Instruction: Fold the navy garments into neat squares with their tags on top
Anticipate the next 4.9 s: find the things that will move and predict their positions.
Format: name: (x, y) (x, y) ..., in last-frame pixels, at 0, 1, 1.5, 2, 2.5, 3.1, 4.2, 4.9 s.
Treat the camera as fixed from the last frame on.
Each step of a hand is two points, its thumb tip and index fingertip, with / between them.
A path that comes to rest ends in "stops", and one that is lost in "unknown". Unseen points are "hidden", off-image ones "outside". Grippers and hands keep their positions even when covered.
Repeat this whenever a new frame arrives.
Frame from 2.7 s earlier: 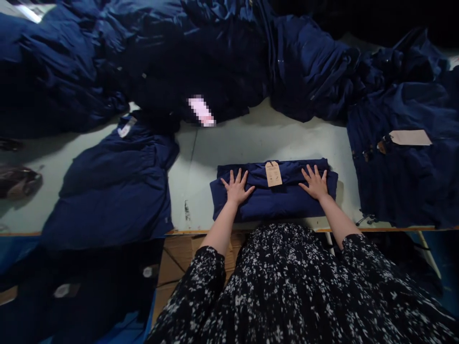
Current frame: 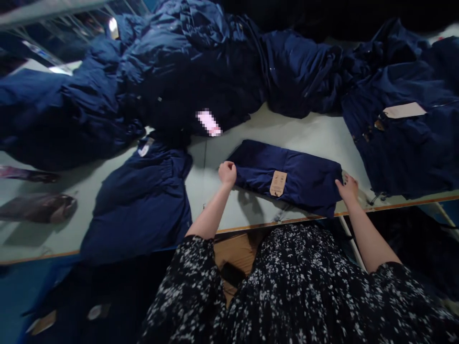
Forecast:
navy garment with brown tag: (285, 178) (287, 166) (288, 159) (422, 107) (430, 110) (433, 112) (380, 138) (380, 138)

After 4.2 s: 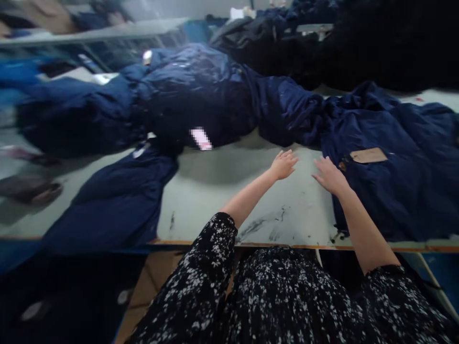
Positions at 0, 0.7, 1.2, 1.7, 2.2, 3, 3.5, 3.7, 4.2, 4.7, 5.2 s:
navy hooded garment with white tag: (118, 201) (118, 201) (113, 204) (116, 199) (152, 191) (193, 211) (251, 181) (249, 159) (257, 178) (256, 185) (256, 185)
left hand: (293, 170)/(299, 159) (188, 206)/(191, 195) (164, 189)/(156, 181) (121, 177)/(130, 177) (181, 189)/(189, 183) (188, 208)/(179, 184) (210, 165)/(219, 157) (214, 157)/(224, 151) (239, 196)/(243, 188) (238, 207)/(236, 195) (239, 201)/(227, 188)
right hand: (312, 175)/(312, 160) (219, 198)/(215, 191) (220, 193)/(218, 189) (221, 194)/(218, 189) (229, 165)/(226, 172) (223, 196)/(213, 196) unknown

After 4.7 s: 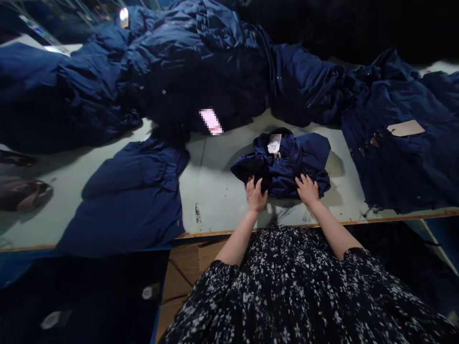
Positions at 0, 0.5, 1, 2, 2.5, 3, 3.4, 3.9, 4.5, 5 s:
navy hooded garment with white tag: (283, 166) (283, 168) (287, 166) (290, 166) (287, 153) (285, 138) (284, 152) (285, 151) (281, 149) (280, 148)
left hand: (266, 190)/(261, 178) (266, 185)/(251, 172) (261, 169)/(259, 156) (264, 169)/(249, 148) (262, 155)/(264, 150) (224, 146)/(229, 142) (242, 167)/(244, 154) (276, 180)/(277, 168) stops
right hand: (297, 188)/(293, 179) (294, 188)/(298, 175) (300, 170)/(300, 172) (315, 161)/(329, 138) (312, 144)/(309, 142) (336, 135)/(327, 129) (330, 150)/(330, 149) (338, 171)/(335, 171) (289, 158)/(283, 154) (295, 172)/(286, 169)

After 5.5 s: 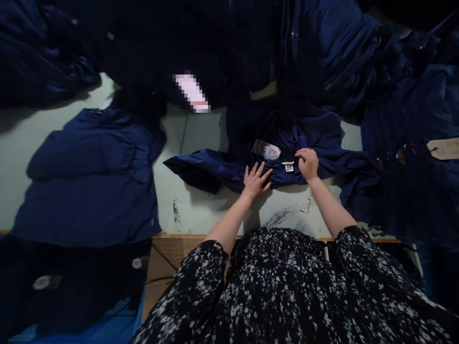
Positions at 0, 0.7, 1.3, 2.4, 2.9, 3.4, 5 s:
navy hooded garment with white tag: (281, 148) (282, 152) (281, 168) (274, 176) (269, 171) (273, 169) (282, 167)
left hand: (270, 183)/(272, 170) (263, 180)/(264, 181) (277, 207)/(277, 201) (231, 170)/(227, 166) (221, 124)/(222, 117) (217, 123)/(219, 125) (170, 98)/(169, 92)
right hand: (300, 158)/(292, 154) (301, 156)/(299, 157) (295, 200)/(296, 199) (322, 166)/(323, 165) (327, 118)/(323, 116) (324, 118)/(320, 117) (399, 113)/(397, 107)

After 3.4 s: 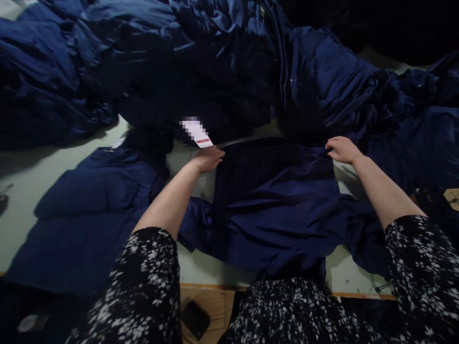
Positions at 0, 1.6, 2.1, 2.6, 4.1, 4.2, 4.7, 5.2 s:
navy hooded garment with white tag: (276, 205) (283, 220) (289, 220) (278, 217) (276, 203) (276, 199) (273, 209) (270, 210)
left hand: (220, 160)/(223, 160) (171, 160)/(172, 152) (179, 163)/(177, 159) (202, 138)/(195, 141) (253, 217)/(253, 200) (262, 223)/(261, 205) (273, 264)/(279, 246) (286, 283)/(286, 275)
right hand: (328, 153)/(324, 151) (412, 170)/(409, 165) (414, 160)/(410, 156) unknown

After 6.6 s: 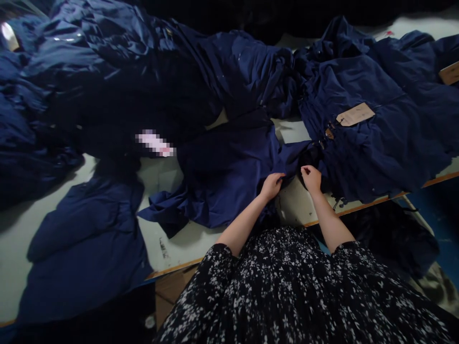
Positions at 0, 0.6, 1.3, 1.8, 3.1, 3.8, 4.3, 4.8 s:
navy hooded garment with white tag: (229, 172) (229, 172) (223, 185) (232, 178) (236, 178) (238, 179) (235, 178) (230, 176)
left hand: (281, 182)/(286, 176) (281, 182)/(284, 173) (253, 130)/(252, 135) (237, 182)/(236, 171) (201, 174)/(204, 166) (216, 181)/(208, 182) (198, 178)/(196, 178) (265, 150)/(265, 150)
right hand: (302, 168)/(300, 168) (311, 161)/(313, 156) (300, 138)/(298, 129) (277, 180)/(277, 176) (305, 164)/(305, 167) (303, 170)/(302, 167) (304, 165)/(302, 162) (293, 174)/(294, 170)

